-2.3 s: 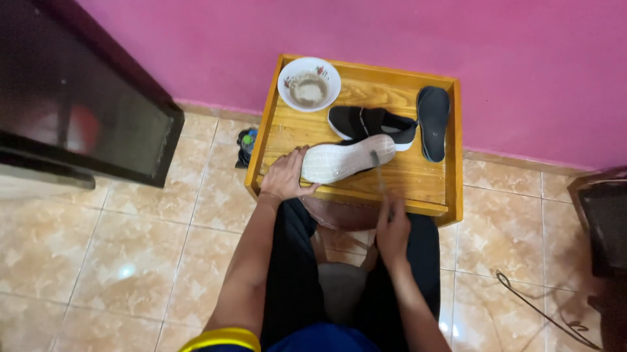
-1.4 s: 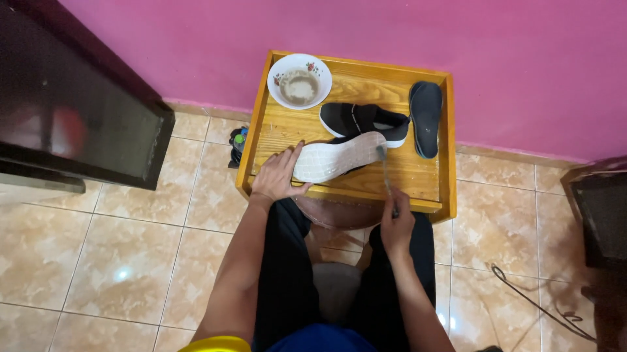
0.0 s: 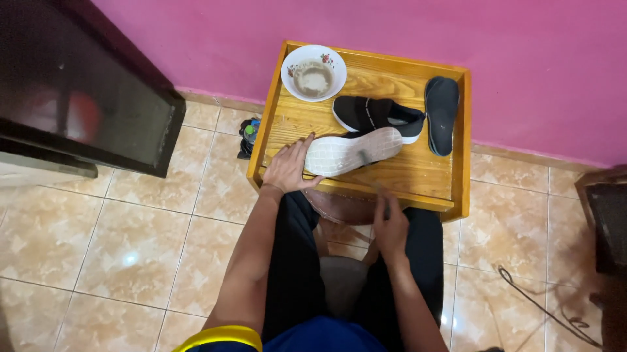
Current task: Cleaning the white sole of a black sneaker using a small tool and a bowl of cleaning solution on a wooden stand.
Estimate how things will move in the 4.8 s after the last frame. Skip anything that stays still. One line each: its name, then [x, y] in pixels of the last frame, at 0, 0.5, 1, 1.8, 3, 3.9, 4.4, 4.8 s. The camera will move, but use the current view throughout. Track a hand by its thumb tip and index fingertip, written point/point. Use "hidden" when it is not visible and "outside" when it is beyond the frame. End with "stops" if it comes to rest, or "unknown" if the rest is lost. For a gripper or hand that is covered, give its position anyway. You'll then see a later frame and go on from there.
grey toothbrush: [374, 181] [395, 177] [400, 178] [398, 176] [400, 177] [394, 176] [388, 178] [398, 173]
right hand: [381, 199]/[381, 190] [400, 195]/[401, 182] [401, 198]/[404, 185] [401, 195]/[405, 181] [404, 194]/[405, 182] [396, 197]/[397, 188] [392, 195]/[393, 183] [399, 192]/[402, 178]

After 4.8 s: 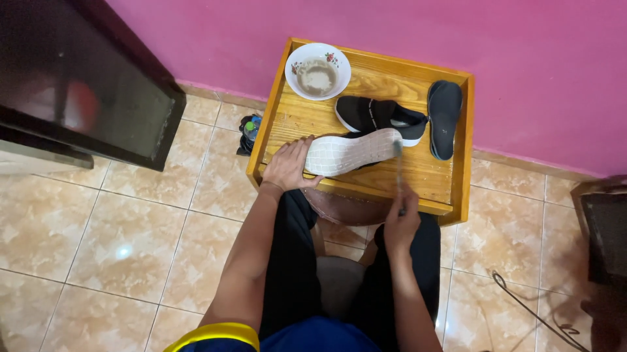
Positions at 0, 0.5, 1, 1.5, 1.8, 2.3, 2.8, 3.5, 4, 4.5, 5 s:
grey toothbrush: [400, 176] [395, 179] [406, 177] [399, 178] [389, 181] [370, 186] [388, 180] [377, 187] [386, 183] [363, 188] [391, 184]
right hand: [400, 194]/[403, 181] [396, 194]/[395, 188] [406, 194]/[409, 182] [398, 198]/[403, 184] [390, 201]/[395, 187] [371, 208]/[372, 191] [386, 203]/[388, 190] [375, 207]/[376, 195] [382, 205]/[386, 189] [363, 209]/[365, 194] [387, 206]/[387, 196]

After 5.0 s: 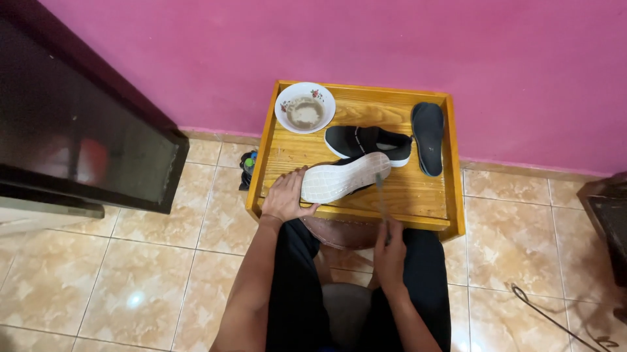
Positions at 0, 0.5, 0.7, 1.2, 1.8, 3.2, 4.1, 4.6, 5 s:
grey toothbrush: [383, 205] [343, 218] [381, 205] [354, 215] [386, 204] [358, 216] [377, 207] [393, 202] [398, 196]
right hand: [382, 228]/[381, 218] [351, 235]/[348, 223] [384, 223]/[384, 210] [357, 230]/[357, 220] [387, 224]/[389, 211] [362, 230]/[361, 221] [382, 223]/[381, 211] [397, 221]/[399, 208] [399, 215]/[402, 201]

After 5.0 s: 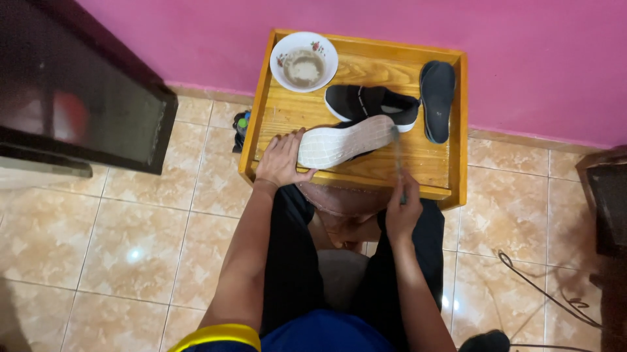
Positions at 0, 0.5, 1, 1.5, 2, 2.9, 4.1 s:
grey toothbrush: [400, 163] [375, 169] [374, 172] [401, 166] [369, 173] [377, 173] [394, 164]
right hand: [399, 182]/[403, 168] [381, 188]/[381, 177] [380, 192]/[381, 181] [399, 181]/[404, 168] [374, 192]/[374, 178] [380, 196]/[381, 181] [396, 180]/[396, 171]

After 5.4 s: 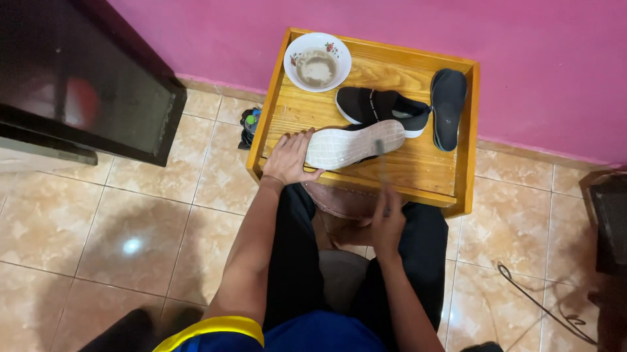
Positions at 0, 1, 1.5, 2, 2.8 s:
grey toothbrush: [383, 176] [390, 173] [348, 182] [369, 179] [318, 186]
right hand: [383, 197]/[386, 183] [391, 195]/[396, 177] [353, 203]/[351, 187] [369, 199]/[372, 185] [318, 203]/[321, 192]

